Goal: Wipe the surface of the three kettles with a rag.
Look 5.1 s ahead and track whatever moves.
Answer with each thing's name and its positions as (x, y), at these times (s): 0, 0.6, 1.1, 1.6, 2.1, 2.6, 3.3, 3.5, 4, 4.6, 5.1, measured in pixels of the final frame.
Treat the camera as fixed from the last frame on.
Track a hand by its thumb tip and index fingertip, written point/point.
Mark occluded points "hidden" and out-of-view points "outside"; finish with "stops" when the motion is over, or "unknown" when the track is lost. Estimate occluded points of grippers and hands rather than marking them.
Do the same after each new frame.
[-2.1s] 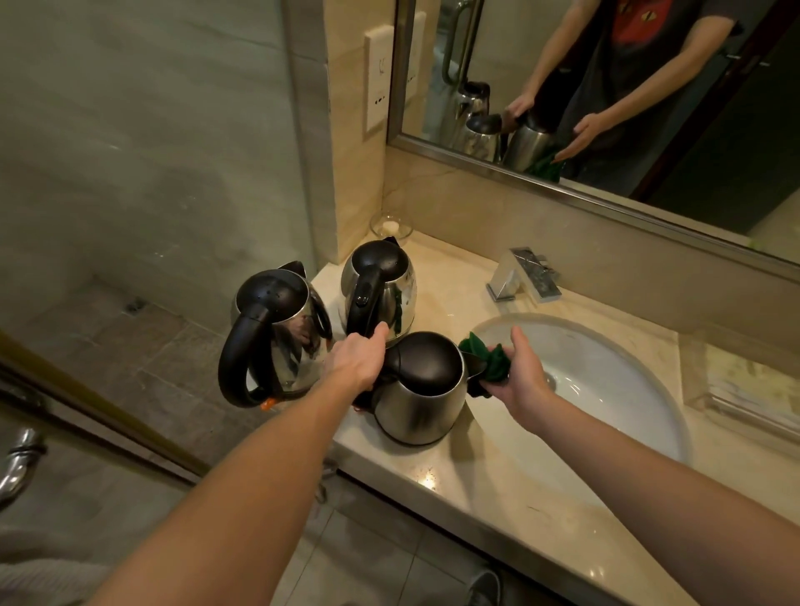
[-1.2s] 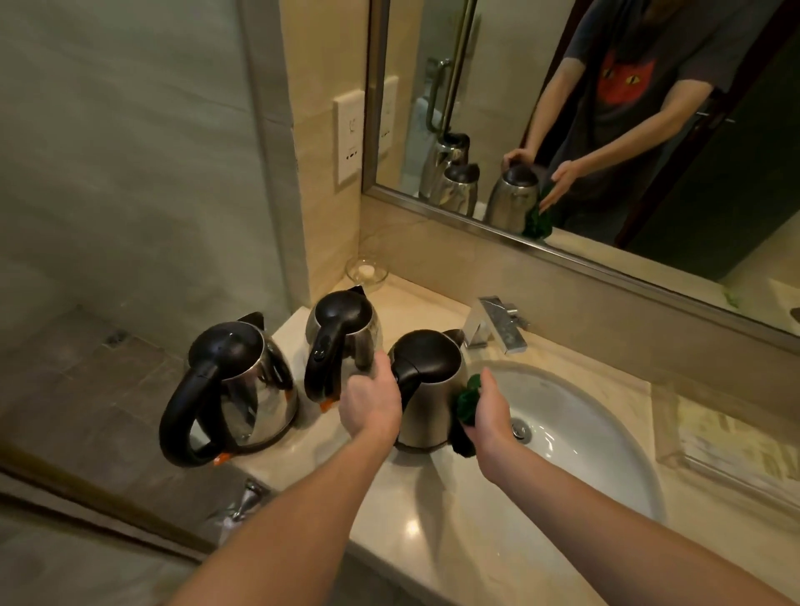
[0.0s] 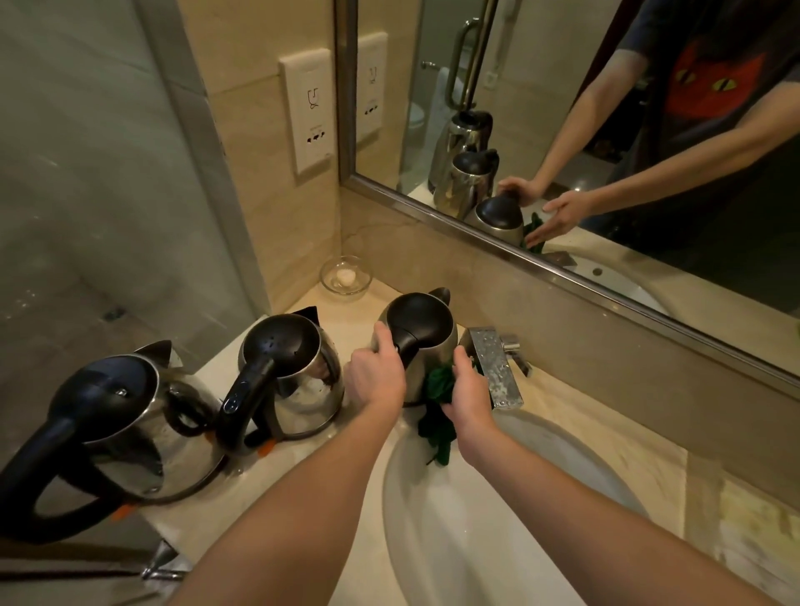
small shiny steel kettle: (286, 376) (286, 376) (288, 374) (294, 377) (296, 418) (307, 434) (298, 439) (301, 442) (300, 446) (307, 451) (304, 463)
green rag: (436, 414) (398, 456) (348, 451) (357, 457) (315, 470) (272, 550) (306, 525) (311, 543) (330, 496) (328, 512) (343, 514)
left hand: (376, 320)/(389, 358) (355, 361)/(330, 364) (249, 369)/(240, 382) (239, 362)/(267, 398) (236, 411)/(271, 462) (227, 435)/(253, 456) (227, 438)/(239, 464) (227, 437)/(238, 464) (225, 424)/(242, 451) (233, 419)/(243, 450) (238, 414)/(235, 458)
right hand: (457, 347)/(450, 359) (410, 392)/(403, 399) (359, 396)/(360, 408) (377, 396)/(386, 407) (343, 408)/(342, 414) (317, 446)/(279, 458) (343, 423)/(330, 439) (355, 441)/(346, 470) (353, 407)/(352, 417) (352, 427)/(352, 437) (364, 436)/(358, 448)

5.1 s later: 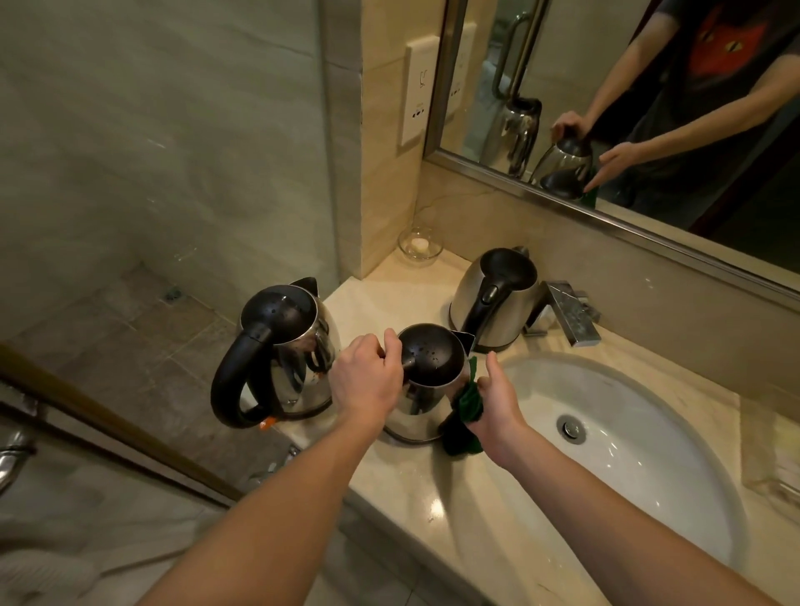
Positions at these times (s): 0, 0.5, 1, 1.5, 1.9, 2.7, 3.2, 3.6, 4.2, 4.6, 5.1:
small shiny steel kettle: (424, 380) (426, 390) (424, 395) (423, 407) (422, 409) (420, 410) (423, 410) (422, 409) (414, 417) (409, 416) (416, 413)
green rag: (462, 417) (480, 401) (476, 414) (478, 407) (479, 422) (474, 390) (474, 392) (460, 369) (433, 357) (424, 363) (433, 352)
left hand: (387, 328)/(383, 364) (388, 322)/(385, 362) (375, 313)/(381, 353) (392, 309)/(389, 351) (393, 311)/(388, 353) (393, 309)/(385, 353) (393, 309)/(387, 353) (389, 307)/(385, 351) (386, 303)/(384, 345) (382, 306)/(382, 345) (382, 309)/(381, 340)
right hand: (483, 351)/(465, 371) (511, 339)/(487, 352) (505, 353)/(479, 372) (497, 350)/(468, 367) (490, 352)/(465, 372) (468, 330)/(445, 352) (437, 322)/(419, 348) (450, 313)/(428, 327) (412, 410)/(408, 355) (402, 450)/(401, 372) (414, 413)/(414, 348)

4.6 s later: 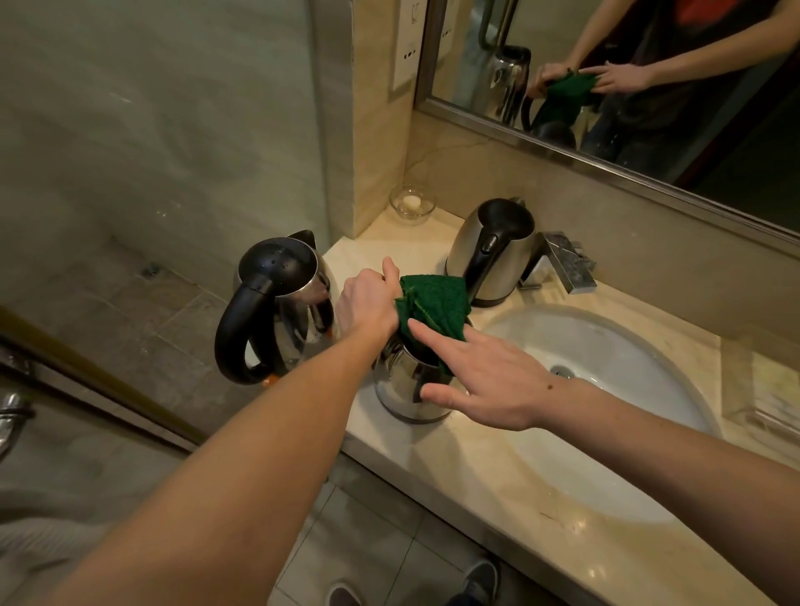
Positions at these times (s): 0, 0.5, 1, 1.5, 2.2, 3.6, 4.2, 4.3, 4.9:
small shiny steel kettle: (414, 366) (420, 363) (428, 361) (422, 356) (413, 321) (415, 260) stops
green rag: (434, 305) (440, 295) (492, 348) (471, 378) (448, 348) (441, 316) (451, 331) (448, 334) (389, 351)
left hand: (384, 256)/(384, 297) (384, 258)/(383, 292) (380, 260)/(383, 295) (366, 262)/(366, 295) (367, 285)/(360, 314) (397, 215)/(370, 227) (247, 278)/(223, 296) (231, 272)/(232, 304) (224, 267)/(247, 306)
right hand: (417, 388)/(409, 317) (425, 355)/(420, 294) (506, 293)/(480, 307) (495, 337)/(474, 351) (464, 304)/(443, 323) (425, 275)/(447, 279) (371, 299)/(405, 289) (370, 300)/(403, 295) (385, 273)/(393, 286)

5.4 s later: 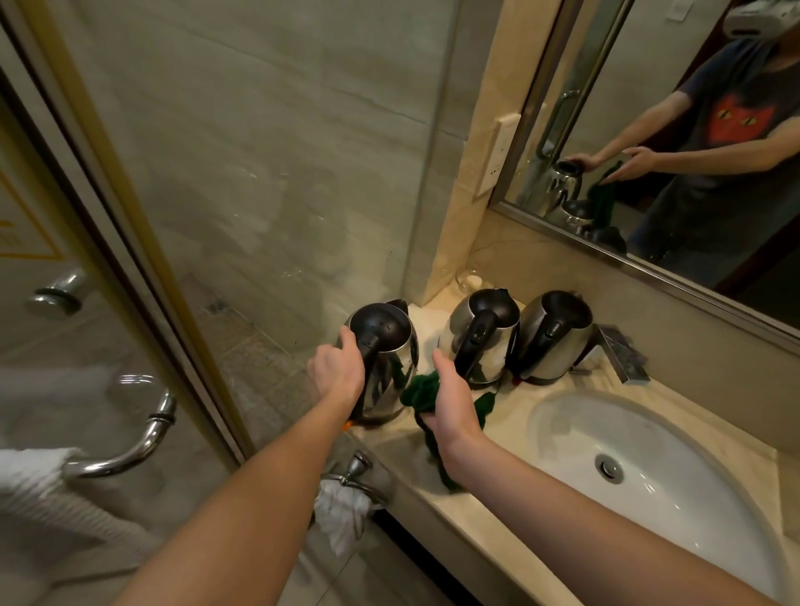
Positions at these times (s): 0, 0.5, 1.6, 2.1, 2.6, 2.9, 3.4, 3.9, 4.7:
green rag: (431, 410) (412, 424) (408, 431) (417, 430) (427, 431) (428, 428) (431, 416) (442, 392) (441, 396)
left hand: (342, 324)/(341, 354) (335, 326)/(344, 351) (334, 320)/(333, 341) (329, 320)/(339, 340) (332, 317)/(349, 343) stops
right hand: (434, 351)/(428, 351) (412, 310)/(395, 327) (427, 337)/(416, 362) (424, 341)/(394, 360) (424, 334)/(401, 356) (427, 326)/(400, 351) (423, 316)/(413, 342) (420, 278)/(413, 302) (403, 260)/(401, 291)

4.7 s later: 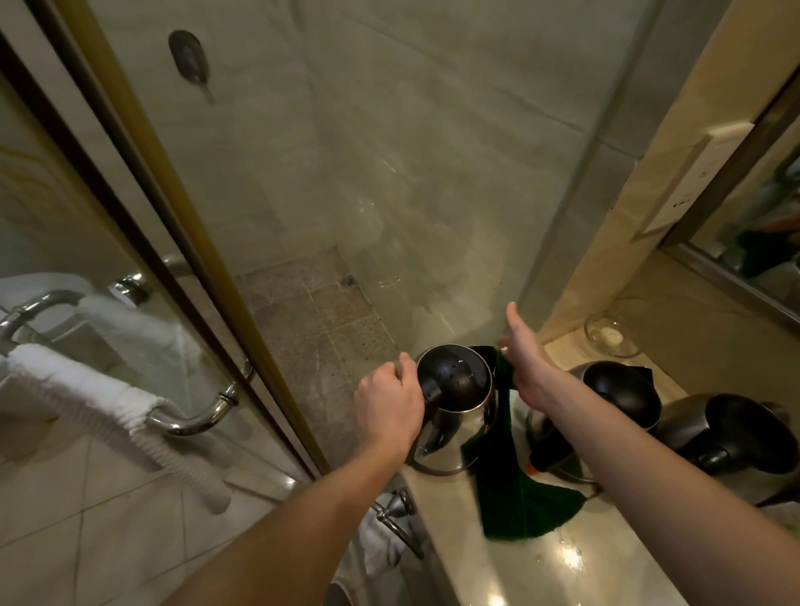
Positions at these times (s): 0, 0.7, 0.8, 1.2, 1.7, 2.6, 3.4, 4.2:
green rag: (509, 480) (514, 474) (517, 474) (527, 477) (527, 469) (512, 418) (484, 375) (517, 440)
left hand: (402, 349)/(413, 383) (418, 336)/(417, 374) (422, 334)/(416, 374) (435, 331)/(415, 367) (429, 325)/(413, 368) (422, 320)/(416, 361) (421, 319)/(415, 353) (420, 320)/(414, 363)
right hand: (506, 300)/(500, 332) (509, 305)/(492, 358) (508, 292)/(491, 341) (476, 310)/(469, 357) (461, 296)/(450, 331) (450, 303)/(438, 320) (426, 447)/(433, 373) (523, 395)/(540, 374)

